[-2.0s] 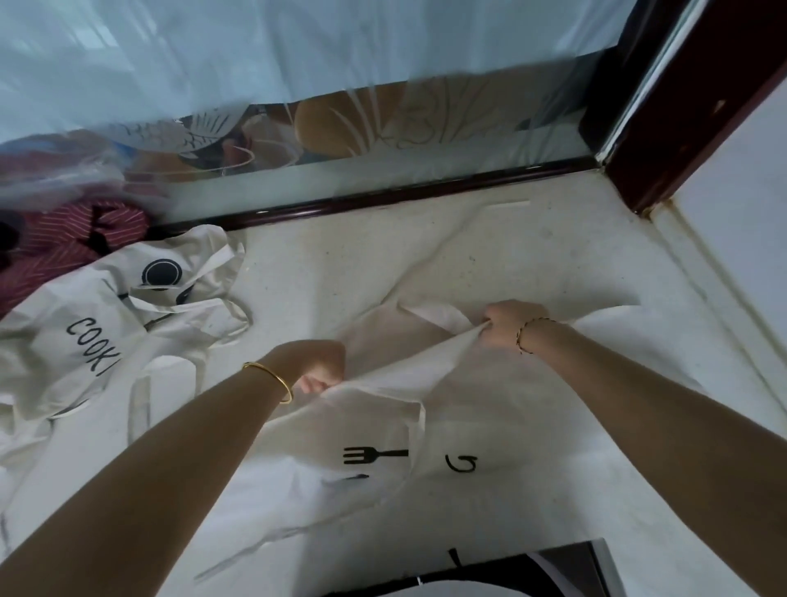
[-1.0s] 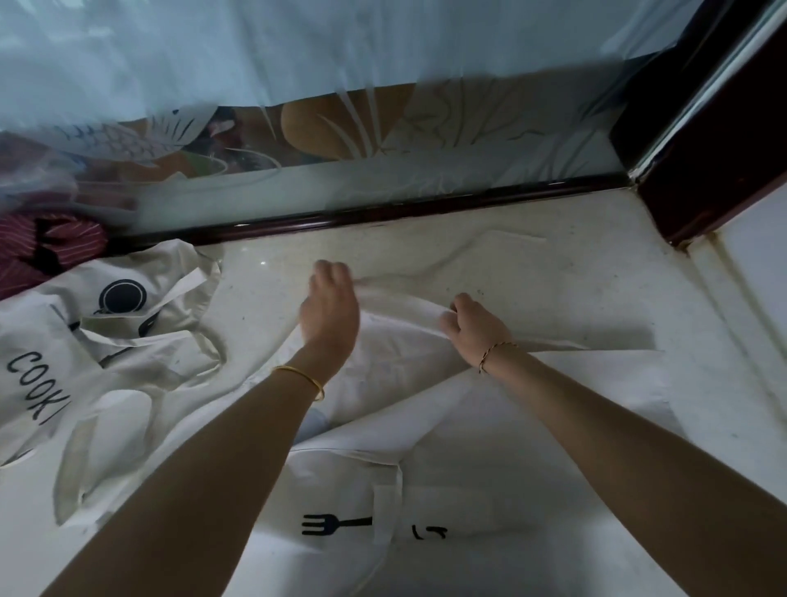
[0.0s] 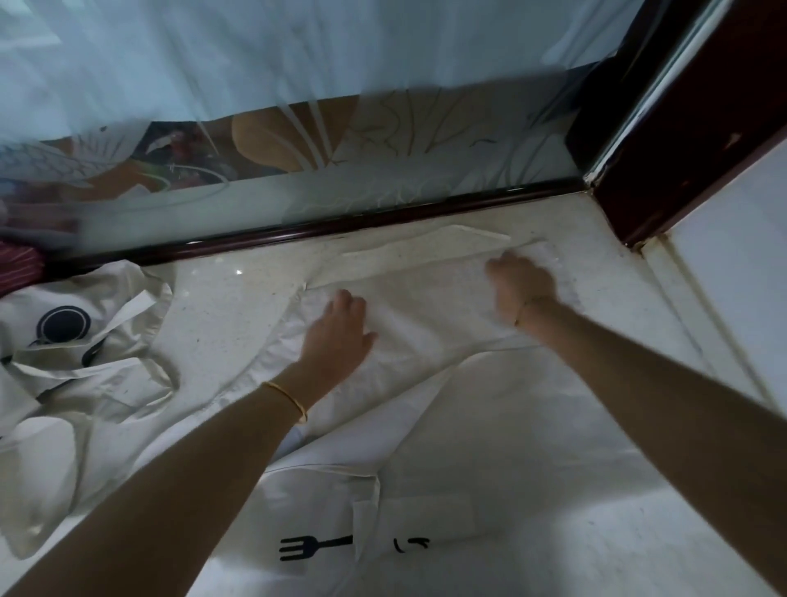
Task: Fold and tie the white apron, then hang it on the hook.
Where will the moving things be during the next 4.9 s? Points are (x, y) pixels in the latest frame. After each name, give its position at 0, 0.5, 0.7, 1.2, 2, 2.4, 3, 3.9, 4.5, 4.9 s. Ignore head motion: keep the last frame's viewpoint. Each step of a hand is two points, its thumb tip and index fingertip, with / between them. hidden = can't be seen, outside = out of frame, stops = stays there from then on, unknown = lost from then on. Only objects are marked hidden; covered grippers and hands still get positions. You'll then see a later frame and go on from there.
white apron with black utensil print: (412, 437) (413, 483) (427, 497) (403, 446) (415, 431) (412, 422) (405, 412) (397, 433) (351, 472) (356, 467)
left hand: (379, 332)/(362, 305) (375, 446)/(376, 435) (411, 466)/(402, 459) (304, 341)/(306, 344) (340, 319)/(331, 320) (331, 314)/(327, 312) (285, 359)/(287, 341) (101, 491)/(103, 479) outside outside
right hand: (504, 280)/(495, 265) (468, 420)/(468, 410) (483, 416)/(486, 411) (467, 321)/(463, 316) (460, 317)/(466, 317) (458, 309)/(482, 306) (426, 307)/(417, 296) (228, 449)/(226, 435) (199, 520)/(210, 448) (201, 521)/(203, 449)

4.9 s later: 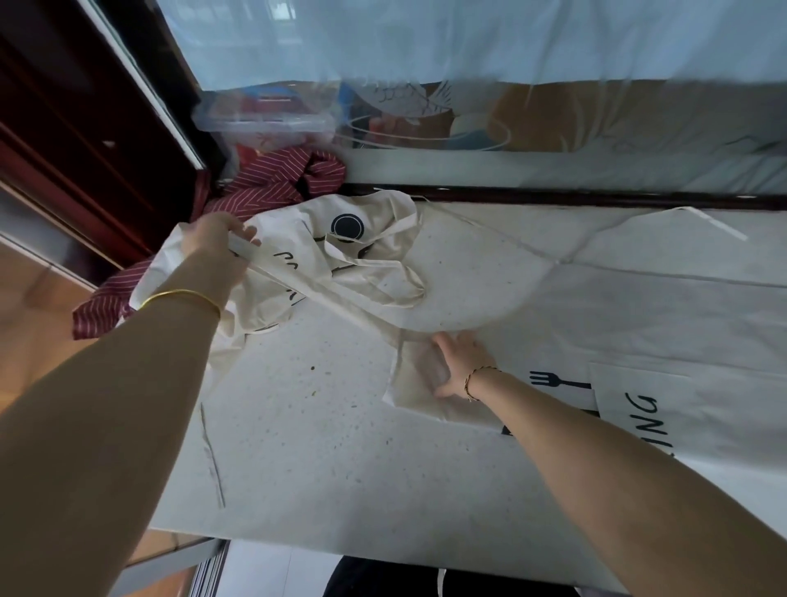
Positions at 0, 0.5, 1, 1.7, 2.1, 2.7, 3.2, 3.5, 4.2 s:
white apron with black utensil print: (621, 369) (624, 371) (634, 367) (640, 363) (653, 367) (665, 376) (675, 367) (687, 387) (638, 349)
left hand: (243, 231)/(243, 222) (358, 215)/(351, 220) (436, 316)/(446, 294) (498, 373)/(491, 368) (553, 391)/(552, 378) (556, 434)/(584, 382) (570, 389)/(581, 379) (568, 361)/(578, 375) (561, 295)/(548, 288)
right hand: (435, 395)/(436, 344) (440, 364)/(433, 329) (548, 319)/(534, 331) (543, 348)/(546, 346) (704, 422)/(693, 399) (786, 466)/(744, 420) outside/(761, 418) outside (732, 326)/(730, 320)

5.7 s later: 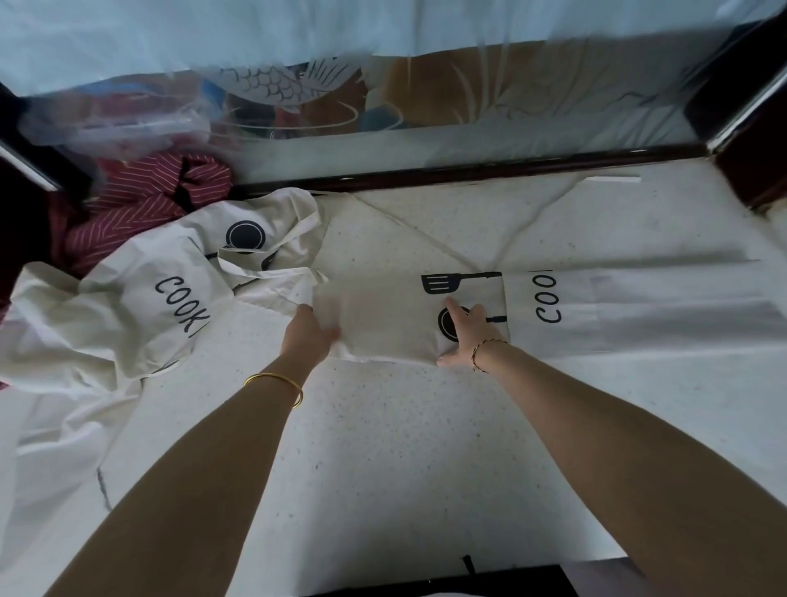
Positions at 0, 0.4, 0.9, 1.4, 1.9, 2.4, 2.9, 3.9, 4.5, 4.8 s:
white apron with black utensil print: (541, 314) (539, 314) (536, 313) (540, 312) (599, 313) (597, 310) (579, 323) (558, 317) (561, 309) (561, 311)
left hand: (340, 327)/(317, 321) (356, 328)/(336, 318) (350, 293)/(315, 281) (379, 282)/(355, 261) (497, 282)/(495, 284) (468, 297)/(467, 291) (487, 310)/(488, 284) (714, 343)/(718, 290) (708, 282)/(685, 248) (683, 276)/(700, 250)
right hand: (439, 363)/(445, 302) (413, 350)/(414, 289) (420, 363)/(417, 282) (415, 366)/(413, 286) (497, 290)/(499, 309) (516, 309)/(524, 319) (580, 298)/(579, 298) (751, 330)/(752, 335) (719, 335)/(721, 335) (707, 352)/(712, 348)

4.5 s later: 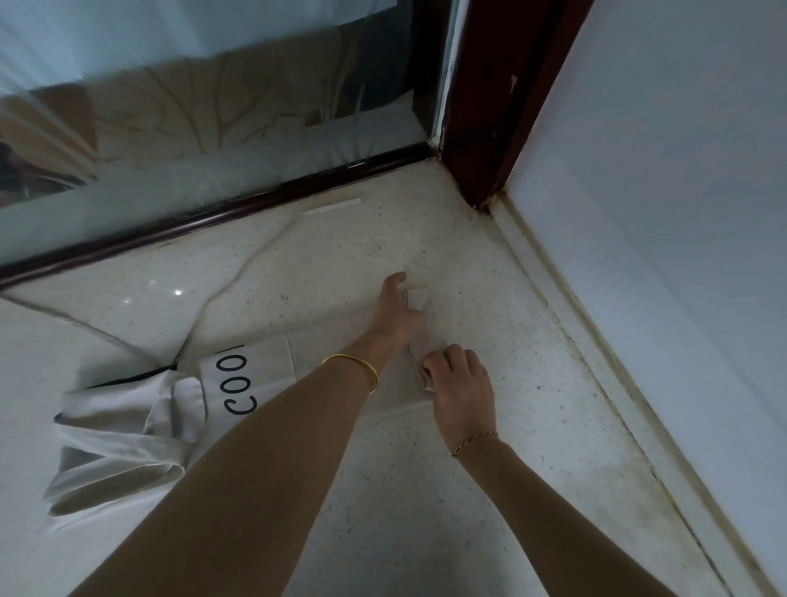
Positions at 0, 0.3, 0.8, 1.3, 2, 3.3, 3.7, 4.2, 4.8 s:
white apron with black utensil print: (252, 394) (250, 398) (249, 400) (235, 407) (227, 417) (206, 417) (208, 414) (208, 418) (241, 408)
left hand: (423, 311)/(405, 273) (397, 310)/(408, 277) (416, 350)/(416, 311) (372, 342)/(354, 306) (400, 332)/(359, 324) (299, 372)/(287, 367) (296, 368)/(286, 371) (279, 372)/(265, 353) (255, 416)/(249, 382)
right hand: (434, 373)/(435, 372) (434, 390)/(434, 386) (422, 369)/(455, 364) (391, 414)/(395, 408) (377, 409)/(389, 391) (296, 454)/(310, 451) (317, 426)/(334, 416) (292, 438)/(294, 443) (305, 416)/(314, 407)

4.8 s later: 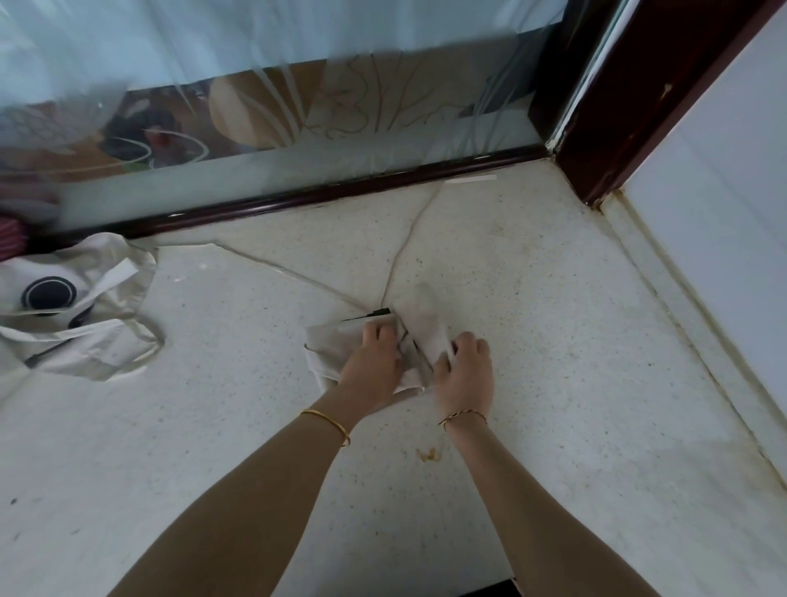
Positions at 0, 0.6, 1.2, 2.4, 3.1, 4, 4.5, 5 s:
white apron with black utensil print: (387, 345) (378, 364) (409, 356) (410, 345) (411, 362) (469, 329) (453, 318) (444, 297)
left hand: (399, 353)/(391, 325) (338, 334)/(348, 338) (358, 398)/(378, 381) (389, 326)/(381, 305) (402, 335)/(388, 327) (412, 286)/(418, 306) (437, 298)/(428, 308) (424, 278)/(426, 283)
right hand: (444, 358)/(453, 351) (417, 383)/(405, 372) (433, 394)/(425, 384) (440, 328)/(443, 330) (400, 329)/(421, 345) (472, 301)/(463, 305) (469, 291)/(476, 310) (492, 214)/(466, 216)

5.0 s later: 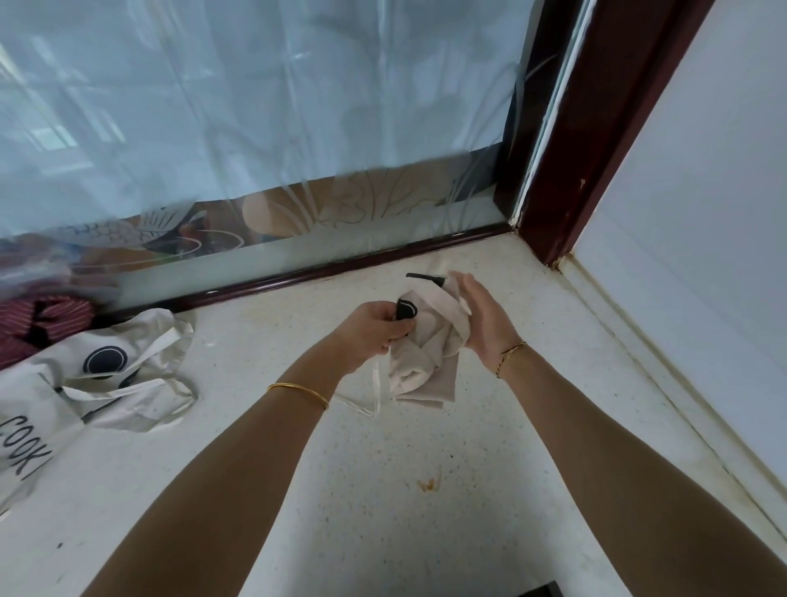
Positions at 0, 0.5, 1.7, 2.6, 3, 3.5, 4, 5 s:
white apron with black utensil print: (427, 338) (413, 332) (416, 386) (428, 347) (422, 334) (411, 429) (399, 430) (412, 442)
left hand: (411, 325)/(412, 328) (395, 321)/(397, 325) (430, 368)/(427, 330) (410, 357)/(420, 335) (419, 322)/(407, 333) (397, 400)/(390, 421) (382, 435)/(373, 448) (414, 429)/(413, 437)
right hand: (455, 275)/(438, 279) (456, 315)/(454, 329) (416, 349)/(429, 346) (433, 326)/(447, 340) (446, 337)/(443, 337) (446, 403)/(449, 413) (389, 444)/(402, 449) (406, 414)/(408, 435)

